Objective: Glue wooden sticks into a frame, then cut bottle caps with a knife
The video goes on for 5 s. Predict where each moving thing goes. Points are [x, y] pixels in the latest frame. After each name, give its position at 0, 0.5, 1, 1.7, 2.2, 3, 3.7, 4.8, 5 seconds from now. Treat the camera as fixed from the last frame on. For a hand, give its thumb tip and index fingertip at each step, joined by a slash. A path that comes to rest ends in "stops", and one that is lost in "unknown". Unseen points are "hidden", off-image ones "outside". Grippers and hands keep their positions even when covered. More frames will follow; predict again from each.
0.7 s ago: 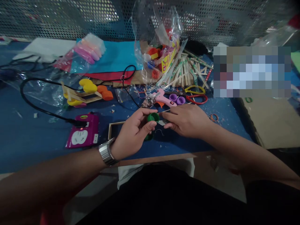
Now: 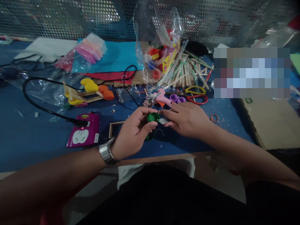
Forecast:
green bottle cap: [153, 117] [153, 119] [154, 121] [150, 114] [146, 111] [140, 109] [142, 110] [142, 113] [141, 113]
red utility knife: [173, 119] [172, 119] [173, 120] [172, 116] [172, 113] [173, 113] [172, 114] stops
left hand: [159, 121]/[156, 114] [160, 124]/[154, 115] [160, 127]/[156, 117] [152, 114]/[153, 111] [148, 110]/[152, 109] [141, 102]/[150, 107] [139, 105]/[151, 105] [159, 123]/[149, 110] [158, 123]/[149, 110]
right hand: [162, 125]/[161, 113] [161, 124]/[160, 113] [162, 126]/[159, 114] [164, 120]/[160, 107] [167, 117]/[163, 106] [169, 118]/[164, 105] [168, 119]/[162, 107] stops

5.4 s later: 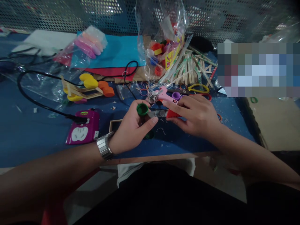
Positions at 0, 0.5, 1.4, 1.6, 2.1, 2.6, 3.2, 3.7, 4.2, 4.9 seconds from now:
green bottle cap: [142, 110] [143, 111] [146, 112] [146, 113] [145, 112] [144, 113] [144, 116] [145, 117] [145, 118] [144, 115]
left hand: [159, 118]/[151, 108] [159, 118]/[152, 110] [156, 118]/[153, 111] [156, 119]/[153, 111] [156, 118]/[152, 110] [157, 119]/[151, 109] [157, 119]/[149, 111] [157, 118]/[150, 113] [157, 119]/[151, 114] [154, 115]/[150, 111]
right hand: [168, 118]/[163, 103] [167, 118]/[163, 105] [167, 119]/[162, 107] [166, 119]/[162, 107] [166, 120]/[161, 104] [166, 121]/[166, 108] stops

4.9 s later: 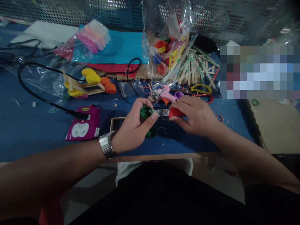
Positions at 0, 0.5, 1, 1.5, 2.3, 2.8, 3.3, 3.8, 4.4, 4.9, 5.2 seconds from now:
green bottle cap: [146, 113] [143, 106] [146, 111] [149, 113] [147, 112] [148, 114] [152, 117] [152, 112] stops
red utility knife: [175, 112] [180, 106] [180, 110] [178, 114] [177, 114] [177, 114] [174, 116] [176, 112] [178, 112] stops
left hand: [157, 113]/[152, 109] [142, 94]/[147, 105] [141, 92]/[151, 110] [146, 98]/[155, 111] [147, 99]/[156, 111] [146, 101]/[158, 112] [151, 111]/[163, 113] [163, 119]/[153, 106] [161, 115]/[157, 107] stops
right hand: [168, 120]/[169, 108] [174, 111]/[176, 104] [172, 118]/[173, 106] [171, 123]/[171, 111] [172, 121]/[169, 112] [172, 119]/[169, 109] [168, 121]/[166, 109] [169, 119]/[168, 105] stops

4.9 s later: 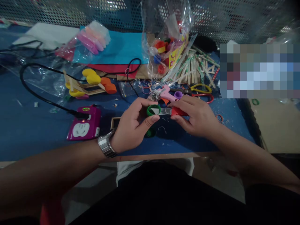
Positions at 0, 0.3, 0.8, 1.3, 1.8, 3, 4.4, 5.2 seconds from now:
green bottle cap: [154, 111] [153, 111] [151, 109] [153, 110] [153, 111] [149, 114] stops
red utility knife: [177, 112] [177, 110] [177, 111] [176, 112] [176, 113] [173, 115] stops
left hand: [161, 117]/[157, 107] [159, 116]/[158, 106] [154, 110]/[158, 106] [156, 111]/[162, 108] [155, 110]/[163, 103] [160, 117]/[155, 114] [159, 117]/[152, 109] [160, 117]/[153, 109]
right hand: [170, 119]/[169, 105] [170, 118]/[168, 105] [170, 118]/[168, 105] [170, 120]/[166, 107] [169, 119]/[166, 107] [166, 123]/[164, 109] stops

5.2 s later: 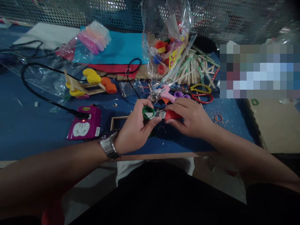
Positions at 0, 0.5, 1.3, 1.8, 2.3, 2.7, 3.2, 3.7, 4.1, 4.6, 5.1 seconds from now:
left hand: [160, 117]/[153, 109] [161, 118]/[154, 112] [157, 114]/[150, 102] [162, 119]/[151, 105] [161, 117]/[154, 111] [162, 119]/[155, 107] [161, 120]/[153, 104] [161, 116]/[152, 108] [161, 116]/[153, 109] [159, 115]/[151, 101] [161, 117]/[152, 105]

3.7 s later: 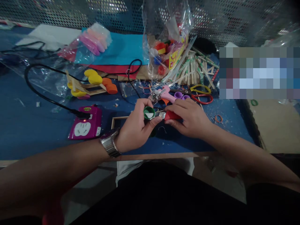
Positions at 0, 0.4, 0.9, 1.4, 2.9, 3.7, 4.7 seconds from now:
left hand: [161, 116]/[153, 108] [162, 117]/[153, 109] [159, 115]/[152, 102] [161, 117]/[152, 105] [160, 114]/[154, 109] [159, 115]/[155, 107] [164, 117]/[151, 114]

